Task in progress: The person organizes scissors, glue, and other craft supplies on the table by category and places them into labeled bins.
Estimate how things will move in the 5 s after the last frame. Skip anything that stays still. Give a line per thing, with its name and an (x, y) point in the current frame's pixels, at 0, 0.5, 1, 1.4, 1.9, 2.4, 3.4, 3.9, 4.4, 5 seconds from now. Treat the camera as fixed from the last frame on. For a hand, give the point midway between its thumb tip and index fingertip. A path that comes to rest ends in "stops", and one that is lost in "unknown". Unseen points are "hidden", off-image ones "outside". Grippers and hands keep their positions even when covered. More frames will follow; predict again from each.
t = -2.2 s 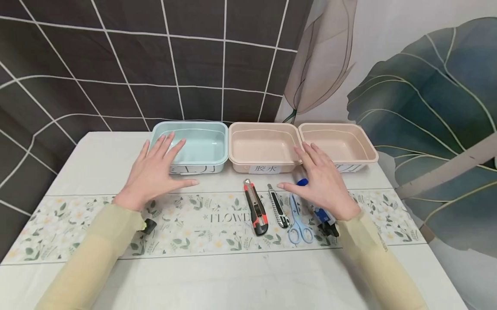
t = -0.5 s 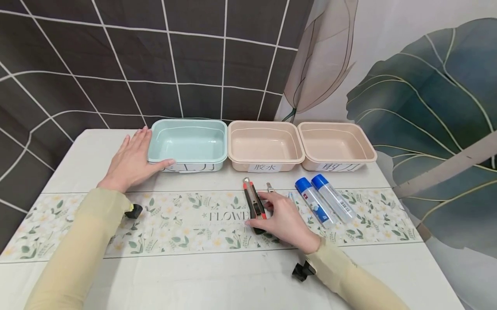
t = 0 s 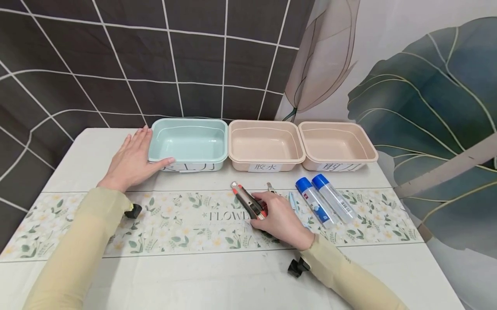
red and black utility knife: (248, 201) (247, 202) (245, 200) (244, 190) (235, 165) (219, 135) (184, 132) (190, 151) stops
right hand: (254, 208) (255, 212) (256, 208) (255, 196) (248, 172) (231, 142) (197, 137) (197, 141) (195, 132) (204, 132)

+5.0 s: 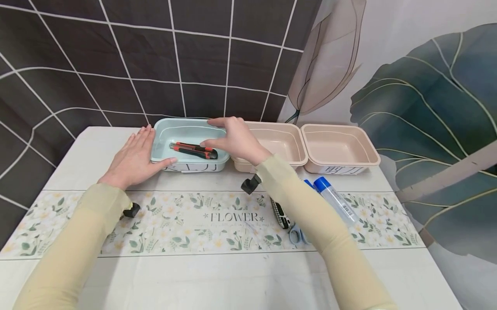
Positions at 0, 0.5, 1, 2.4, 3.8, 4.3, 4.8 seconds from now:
right hand: (207, 133) (221, 138) (240, 146) (279, 197) (280, 212) stops

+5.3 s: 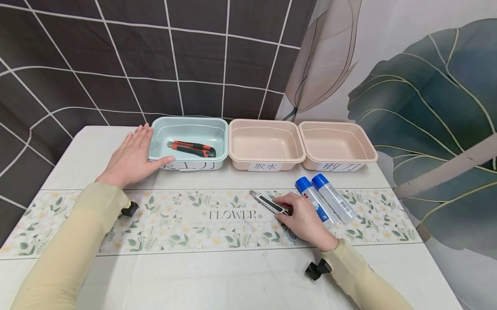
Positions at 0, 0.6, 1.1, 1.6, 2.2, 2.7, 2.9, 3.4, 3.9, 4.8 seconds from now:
silver and black utility knife: (270, 204) (269, 200) (265, 196) (255, 192) (252, 165) (239, 147) (236, 142) (218, 124) (203, 119) (194, 130)
right hand: (278, 209) (276, 205) (272, 200) (261, 196) (258, 170) (249, 153) (245, 146) (228, 130) (213, 125) (202, 132)

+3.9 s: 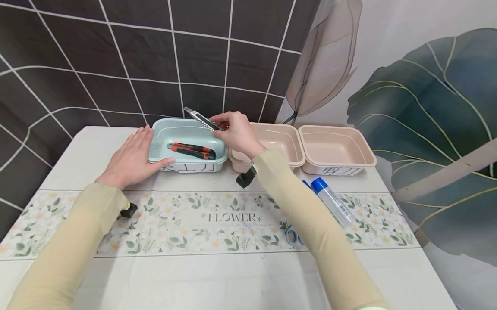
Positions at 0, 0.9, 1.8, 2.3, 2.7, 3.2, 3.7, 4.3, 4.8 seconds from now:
silver and black utility knife: (204, 121) (195, 132) (200, 143) stops
right hand: (214, 127) (203, 134) (208, 121) (231, 122) (249, 127) (268, 136) (287, 148) (304, 168) (313, 187)

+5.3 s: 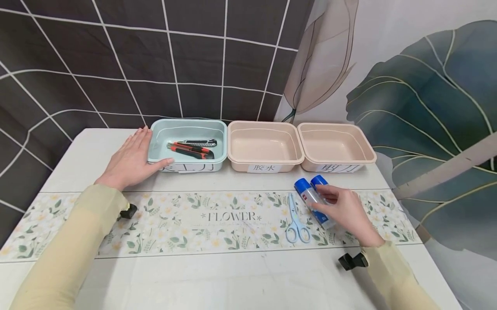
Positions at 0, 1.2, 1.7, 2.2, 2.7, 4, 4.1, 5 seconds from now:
blue-capped glue bottle with blue label: (313, 202) (310, 199) (308, 182) (304, 162) (293, 143) (262, 139) (261, 141) (260, 147)
right hand: (316, 196) (317, 198) (315, 183) (312, 164) (301, 144) (269, 141) stops

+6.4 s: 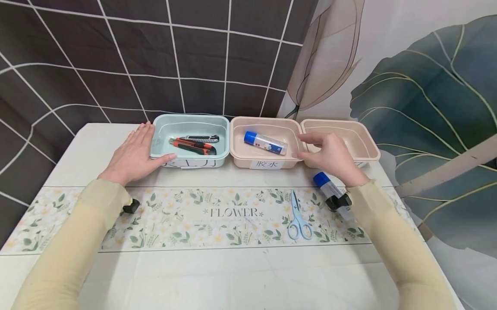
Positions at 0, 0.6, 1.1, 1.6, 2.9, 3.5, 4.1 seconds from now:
blue-capped clear glue bottle: (334, 195) (334, 195) (334, 195) (334, 196) (334, 194) (333, 184) (333, 174)
right hand: (301, 145) (315, 165) (330, 178) (337, 192) (338, 194) (337, 183) (336, 174)

